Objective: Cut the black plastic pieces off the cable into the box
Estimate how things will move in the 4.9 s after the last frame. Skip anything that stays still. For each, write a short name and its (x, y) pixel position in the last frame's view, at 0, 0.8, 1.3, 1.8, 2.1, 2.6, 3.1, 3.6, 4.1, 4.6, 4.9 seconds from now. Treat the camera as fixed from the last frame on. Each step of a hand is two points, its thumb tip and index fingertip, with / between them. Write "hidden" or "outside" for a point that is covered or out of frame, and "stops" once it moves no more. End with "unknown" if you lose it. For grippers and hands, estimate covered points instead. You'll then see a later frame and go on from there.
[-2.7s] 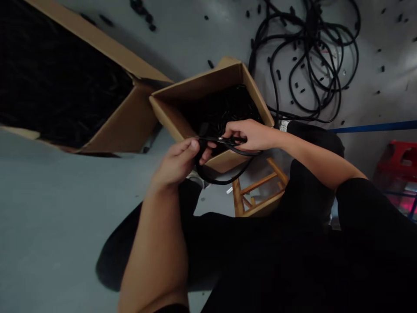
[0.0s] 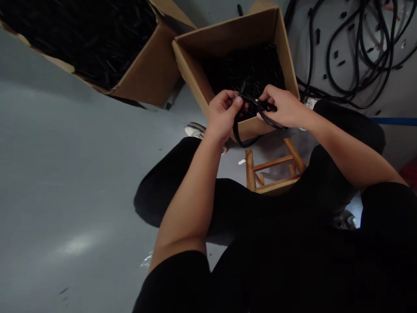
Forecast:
black-handled scissors: (257, 103) (256, 107) (255, 109) (261, 111) (258, 114) (258, 108) (260, 108) (259, 108) (255, 110) (257, 110) (259, 111)
long black corrugated cable: (236, 127) (235, 132) (233, 111) (234, 120) (239, 123) (239, 127) (240, 128) (238, 130) (236, 136) (238, 139) (233, 120)
left hand: (246, 93)/(238, 100) (247, 96)/(237, 104) (246, 102)/(233, 103) (233, 86)/(228, 97) (241, 90)/(235, 100) (245, 96)/(237, 102) (251, 105)/(241, 111) (248, 101)/(235, 107) (248, 105)/(233, 106) (252, 105)/(236, 108) (231, 86)/(227, 101)
right hand: (257, 117)/(260, 104) (258, 119)/(261, 109) (257, 121)/(259, 112) (264, 125)/(261, 113) (261, 125)/(257, 114) (257, 118)/(261, 109) (257, 128)/(257, 107) (263, 123)/(261, 111) (258, 122)/(259, 113) (254, 120)/(260, 113) (264, 122)/(260, 112)

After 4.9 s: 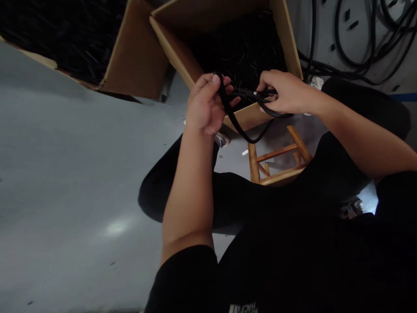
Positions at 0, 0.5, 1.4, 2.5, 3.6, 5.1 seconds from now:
long black corrugated cable: (228, 108) (233, 110) (234, 113) (231, 123) (235, 110) (234, 119)
left hand: (219, 65)/(218, 85) (223, 77)/(223, 83) (233, 101)/(228, 102) (238, 92)/(217, 95) (223, 80)/(226, 87) (240, 90)/(226, 95)
right hand: (262, 108)/(257, 96) (257, 109)/(255, 101) (259, 119)/(251, 97) (254, 112)/(250, 102) (259, 110)/(258, 104) (258, 107)/(259, 101)

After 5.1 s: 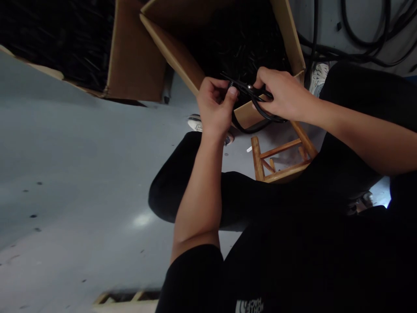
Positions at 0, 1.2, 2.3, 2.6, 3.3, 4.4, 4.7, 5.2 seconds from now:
black-handled scissors: (251, 90) (254, 95) (247, 95) (252, 93) (251, 93) (254, 98) (255, 89) (257, 94)
long black corrugated cable: (234, 116) (235, 105) (230, 109) (234, 108) (237, 116) (237, 107) (237, 104) (242, 111)
left hand: (237, 86)/(223, 91) (227, 82)/(226, 87) (222, 101)/(219, 98) (228, 96)/(221, 93) (243, 91)/(226, 96) (223, 84)/(224, 81) (227, 84)/(226, 84) (241, 91)/(237, 100)
right hand: (257, 103)/(258, 96) (260, 106)/(257, 98) (254, 115)/(249, 98) (254, 109)/(252, 94) (258, 108)/(253, 97) (261, 110)/(255, 101) (262, 101)/(257, 92) (259, 111)/(256, 94)

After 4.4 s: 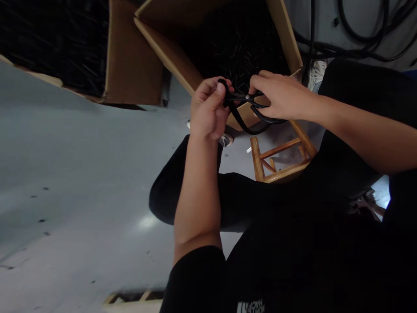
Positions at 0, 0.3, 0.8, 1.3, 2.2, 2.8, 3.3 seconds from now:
black-handled scissors: (250, 98) (251, 90) (253, 95) (249, 92) (252, 91) (250, 91) (252, 76)
long black corrugated cable: (233, 108) (234, 104) (238, 112) (234, 112) (236, 113) (238, 117) (239, 107)
left hand: (218, 85)/(220, 82) (223, 85)/(222, 85) (236, 92)/(233, 101) (230, 86)/(226, 96) (239, 91)/(233, 96) (244, 88)/(227, 97) (230, 81)/(228, 89)
right hand: (257, 110)/(251, 102) (258, 101)/(253, 93) (255, 112)/(251, 95) (257, 104)/(252, 96) (258, 106)/(254, 94) (258, 104)/(253, 94) (251, 95)/(249, 85)

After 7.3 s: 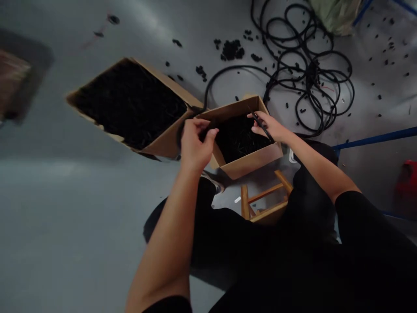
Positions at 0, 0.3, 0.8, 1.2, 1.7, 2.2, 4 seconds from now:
black-handled scissors: (261, 124) (249, 143) (246, 138) (243, 138) (246, 140) (244, 149) (246, 153)
long black corrugated cable: (184, 127) (198, 130) (196, 132) (197, 133) (208, 135) (227, 135) hidden
left hand: (216, 132)/(206, 125) (232, 135)/(221, 136) (232, 133)/(219, 134) (234, 134)/(220, 136) (240, 139)/(230, 141) (239, 151)/(229, 155) unknown
right hand: (251, 130)/(248, 119) (250, 153)/(245, 143) (244, 149)/(247, 138) (242, 148)/(246, 140) (244, 149)/(245, 139) (244, 145)/(232, 140) (242, 149)/(244, 153)

